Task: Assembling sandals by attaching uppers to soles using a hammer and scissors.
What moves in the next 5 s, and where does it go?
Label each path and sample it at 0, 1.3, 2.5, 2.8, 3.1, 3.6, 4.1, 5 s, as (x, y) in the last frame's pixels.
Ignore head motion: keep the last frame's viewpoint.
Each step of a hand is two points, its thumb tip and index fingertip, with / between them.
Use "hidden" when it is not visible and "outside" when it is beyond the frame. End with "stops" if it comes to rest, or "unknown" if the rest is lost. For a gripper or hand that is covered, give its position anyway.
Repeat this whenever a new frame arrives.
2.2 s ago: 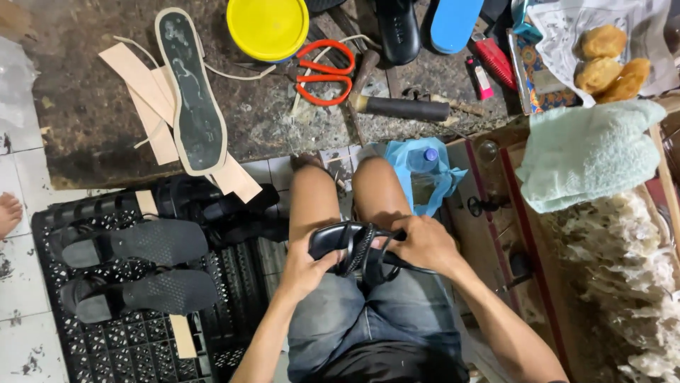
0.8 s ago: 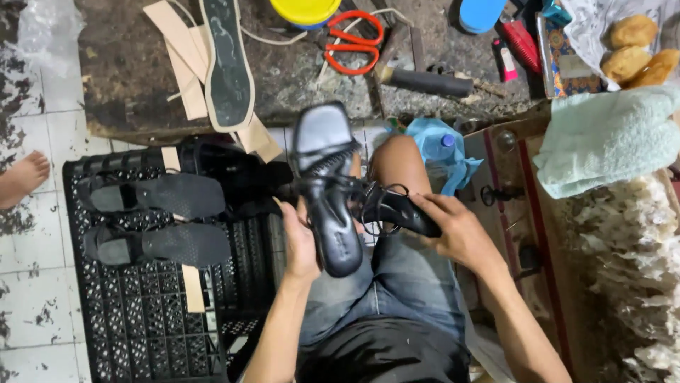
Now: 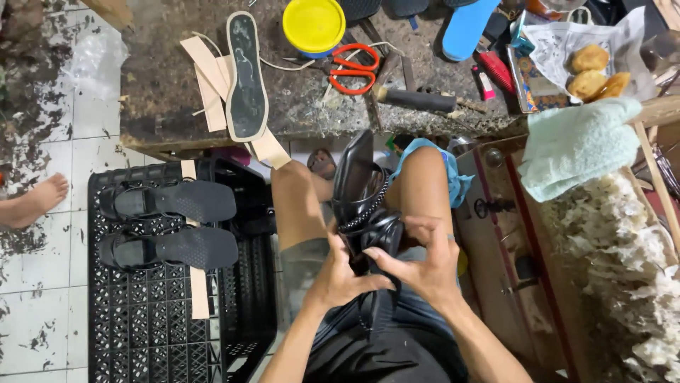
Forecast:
black strappy heeled sandal: (356, 186) (338, 127) hidden hidden hidden hidden hidden hidden
black strappy heeled sandal: (378, 266) (354, 233) outside outside stops
round tub with yellow lid: (313, 26) (313, 26) (338, 43) (342, 49) (331, 56) (326, 88) (348, 137) (360, 209)
left hand: (386, 282)/(341, 208) (360, 195)/(347, 182) outside unknown
right hand: (375, 247)/(410, 212) (370, 221)/(372, 191) (357, 56)/(358, 56) (363, 64)/(363, 64) (354, 64)/(355, 65) (332, 56)/(330, 66) (367, 114)/(357, 120) (378, 185)/(367, 196)

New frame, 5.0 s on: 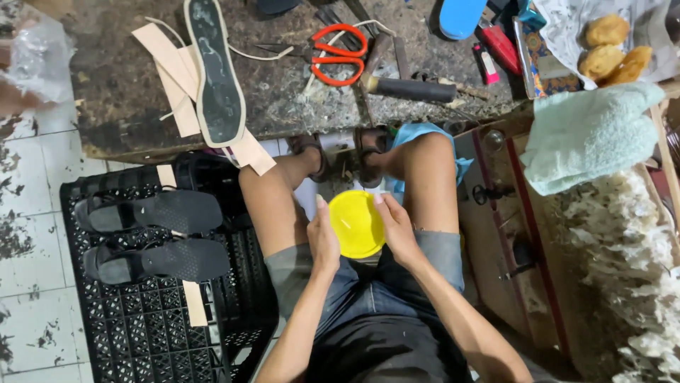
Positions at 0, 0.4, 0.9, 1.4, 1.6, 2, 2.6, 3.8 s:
round tub with yellow lid: (356, 224) (360, 240) (358, 246) (345, 199) (339, 197) (331, 194) (276, 106) (265, 89)
left hand: (328, 202)/(340, 201) (341, 209)/(356, 215) (341, 210)/(355, 221) (328, 166)/(339, 173) (308, 170)/(334, 169) (303, 171)/(327, 167) (243, 112)/(247, 108) (344, 208)/(337, 159)
right hand: (373, 193)/(362, 202) (365, 201)/(360, 216) (366, 209)/(362, 212) (354, 154)/(351, 176) (353, 155)/(350, 172) (334, 160)/(333, 164) (296, 79)/(299, 75) (355, 181)/(349, 153)

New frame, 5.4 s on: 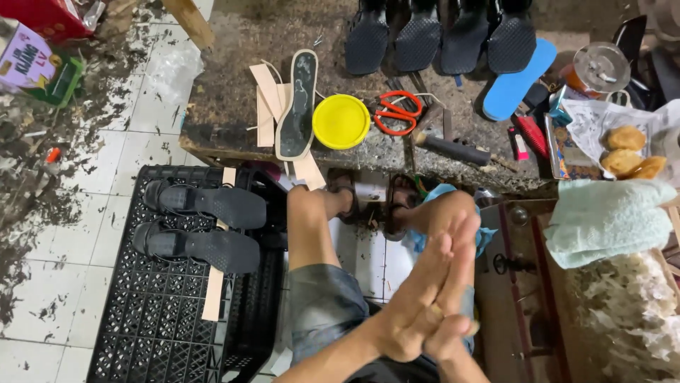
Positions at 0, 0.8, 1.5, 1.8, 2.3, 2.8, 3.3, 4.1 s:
left hand: (436, 305)/(444, 245) (403, 237)/(395, 242) (389, 225)/(389, 222) (375, 235)/(382, 229) (381, 240)/(387, 219) (377, 243)/(378, 226) (378, 233)/(380, 226) (369, 206)/(383, 191)
right hand: (416, 249)/(418, 204) (403, 259)/(404, 231) (390, 223)/(388, 224) (380, 236)/(384, 234) (384, 232)/(383, 234) (383, 233)/(378, 240) (384, 229)/(382, 229) (392, 230)/(383, 191)

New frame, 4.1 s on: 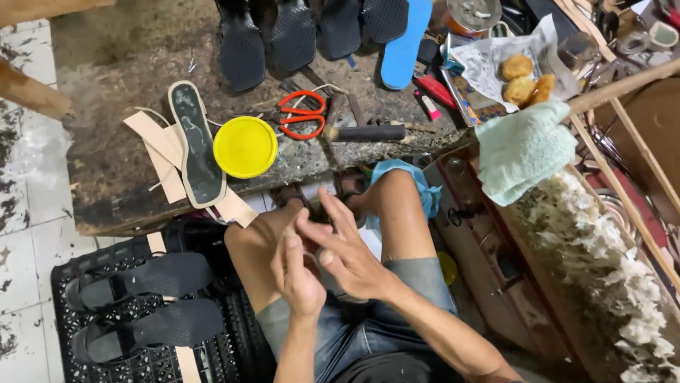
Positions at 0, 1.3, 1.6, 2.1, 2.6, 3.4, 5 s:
left hand: (295, 237)/(306, 213) outside outside (264, 40)/(258, 35) (259, 77)/(256, 39) (327, 80)/(318, 58) (360, 93)/(362, 78)
right hand: (322, 259)/(301, 219) outside outside outside (307, 46)/(313, 50) (365, 39)/(372, 47) (386, 101)/(375, 85)

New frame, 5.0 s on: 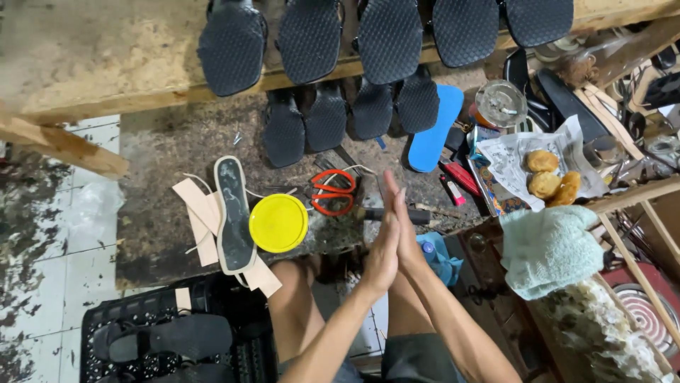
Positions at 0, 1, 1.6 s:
left hand: (391, 210)/(393, 187) (358, 305)/(361, 294) (354, 333)/(359, 310)
right hand: (413, 201)/(403, 181) (365, 307)/(356, 308) (359, 326)/(358, 326)

